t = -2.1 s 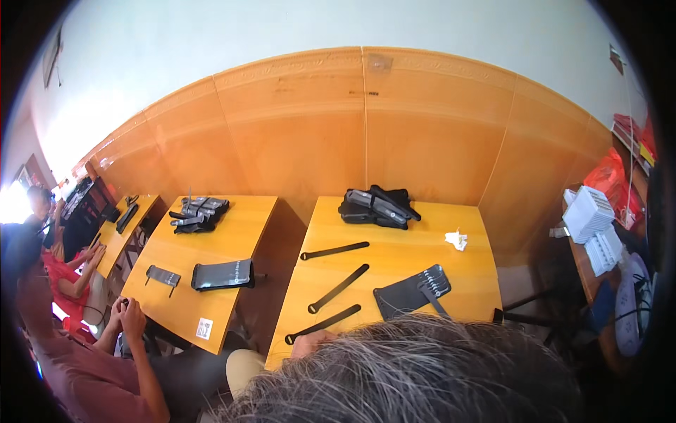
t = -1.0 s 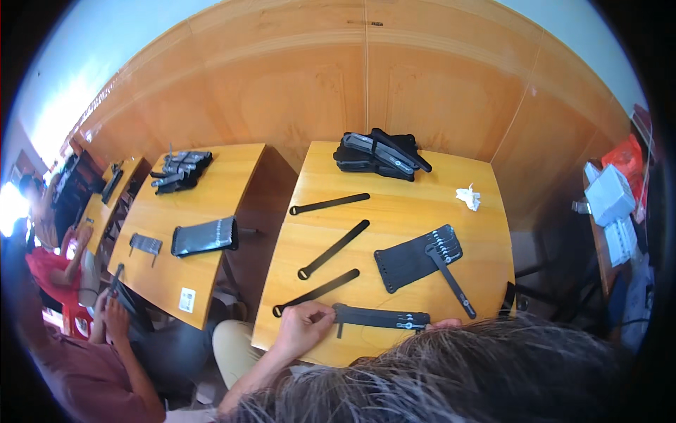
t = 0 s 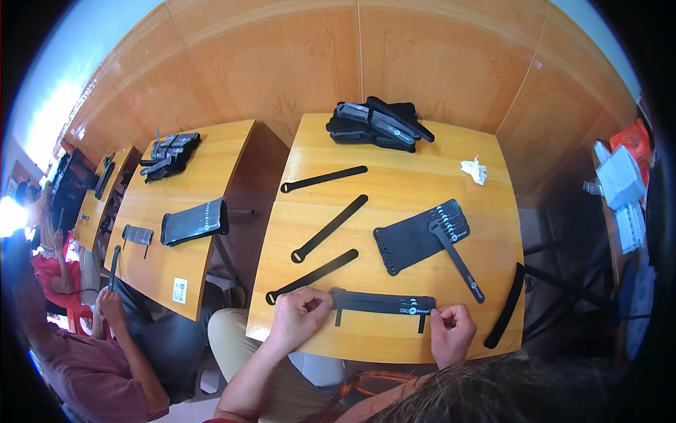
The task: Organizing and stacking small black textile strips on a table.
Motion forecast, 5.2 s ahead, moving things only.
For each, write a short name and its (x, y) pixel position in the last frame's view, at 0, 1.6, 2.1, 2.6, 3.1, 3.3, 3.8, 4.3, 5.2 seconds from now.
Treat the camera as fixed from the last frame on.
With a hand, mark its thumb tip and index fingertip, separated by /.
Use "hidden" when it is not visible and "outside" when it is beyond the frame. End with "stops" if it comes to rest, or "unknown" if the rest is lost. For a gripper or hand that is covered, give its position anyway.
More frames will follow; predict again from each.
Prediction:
left hand: (329, 301)/(326, 298) (328, 301)/(327, 297) (325, 297)/(323, 293) (328, 300)/(326, 295) (330, 300)/(327, 296) (328, 304)/(329, 300) (346, 317)/(349, 300) (367, 335)/(357, 297) outside/(123, 413)
right hand: (433, 311)/(443, 318) (436, 309)/(444, 318) (434, 305)/(442, 313) (434, 308)/(442, 315) (436, 307)/(444, 314) (435, 308)/(442, 316) (429, 313)/(433, 307) (401, 334)/(420, 301) unknown

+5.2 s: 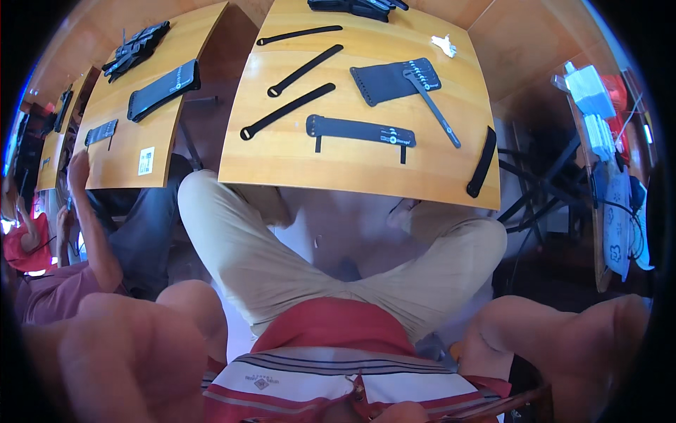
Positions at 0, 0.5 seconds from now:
left hand: (112, 377)/(52, 152) (77, 390)/(30, 252)
right hand: (591, 365)/(627, 306) (613, 343)/(631, 303)

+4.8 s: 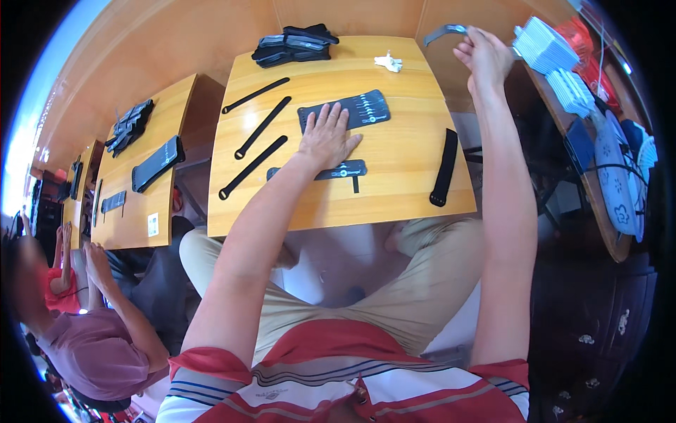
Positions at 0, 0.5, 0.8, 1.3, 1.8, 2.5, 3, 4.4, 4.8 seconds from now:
black strap with white logo: (446, 30) (350, 143) (328, 197) (323, 185) (325, 186) (325, 187) stops
left hand: (360, 136)/(343, 110) (305, 134)/(310, 131) (278, 199)/(281, 199) (272, 190)/(274, 191) stops
right hand: (470, 28)/(465, 28) (413, 159)/(411, 153) (384, 194)/(381, 194) (375, 181)/(375, 176) (375, 180)/(374, 176) (376, 179)/(376, 174) (378, 179)/(378, 175) (374, 182)/(376, 180) (373, 181)/(376, 181)

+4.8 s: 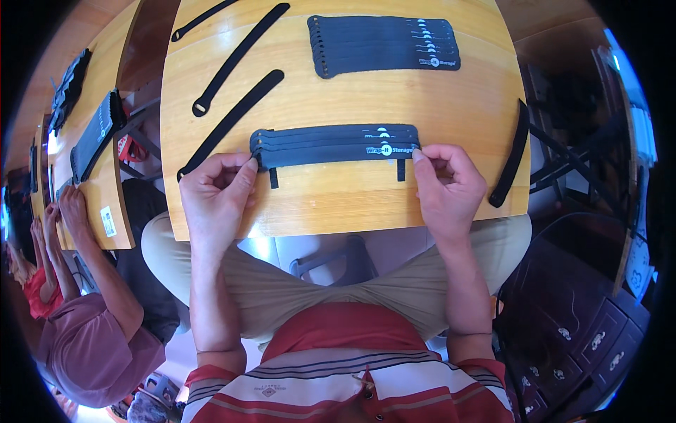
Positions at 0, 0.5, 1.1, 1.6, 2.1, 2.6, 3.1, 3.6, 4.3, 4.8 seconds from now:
black strap with white logo: (335, 153) (334, 153) (334, 149) (334, 135) stops
black strap with white logo: (230, 118) (230, 118) (230, 118) (230, 118) (230, 118) (230, 118) (223, 127) (222, 122) (332, 304) (362, 255)
left hand: (253, 161)/(252, 160) (253, 161)/(253, 159) (254, 163)/(251, 155) (306, 182)/(309, 144) (329, 189)/(332, 146) (331, 183)/(332, 143) (257, 198)/(245, 182) (209, 193)/(181, 172) (304, 289)/(280, 274) (312, 278)/(312, 268)
right hand: (418, 155)/(422, 155) (416, 155)/(421, 155) (416, 153)/(419, 151) (400, 163)/(401, 148) (347, 191)/(369, 147) (400, 176)/(408, 153) (283, 103)/(276, 88) (278, 95)/(281, 84) (338, 335)/(316, 318) (414, 262)/(421, 242)

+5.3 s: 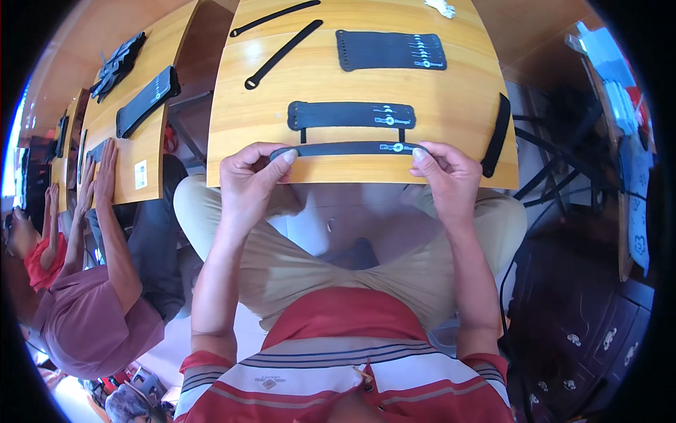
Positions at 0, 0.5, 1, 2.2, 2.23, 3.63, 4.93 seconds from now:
black strap with white logo: (349, 148) (349, 130) stops
left hand: (290, 154)/(291, 150) (291, 136)/(288, 134) stops
right hand: (417, 152)/(416, 145) (416, 136)/(416, 132) stops

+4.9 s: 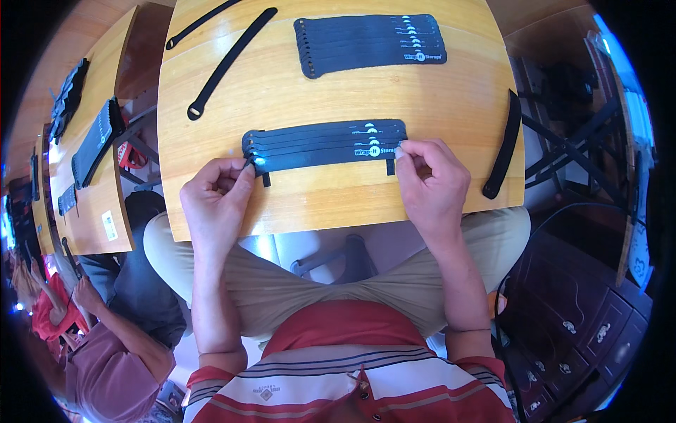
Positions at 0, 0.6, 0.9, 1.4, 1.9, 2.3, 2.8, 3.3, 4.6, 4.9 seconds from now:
black strap with loop end: (230, 59) (230, 59) (230, 59) (230, 59) (230, 59) (230, 59) (230, 59) (233, 51) (279, 230) (317, 210)
left hand: (248, 169)/(245, 164) (251, 169)/(249, 157) (272, 181)/(264, 160) (332, 193)/(318, 150) (330, 192)/(319, 148) (317, 201)/(301, 153) (206, 135)/(178, 115) (201, 110)/(190, 104) (214, 248)/(210, 226) (248, 235)/(249, 212)
right hand: (403, 152)/(405, 150) (407, 148)/(406, 142) (420, 158)/(418, 147) (349, 191)/(338, 164) (347, 186)/(337, 157) (369, 179)/(377, 148) (379, 176)/(387, 147) (376, 178)/(384, 151) (350, 241)/(329, 231) (386, 228)/(379, 212)

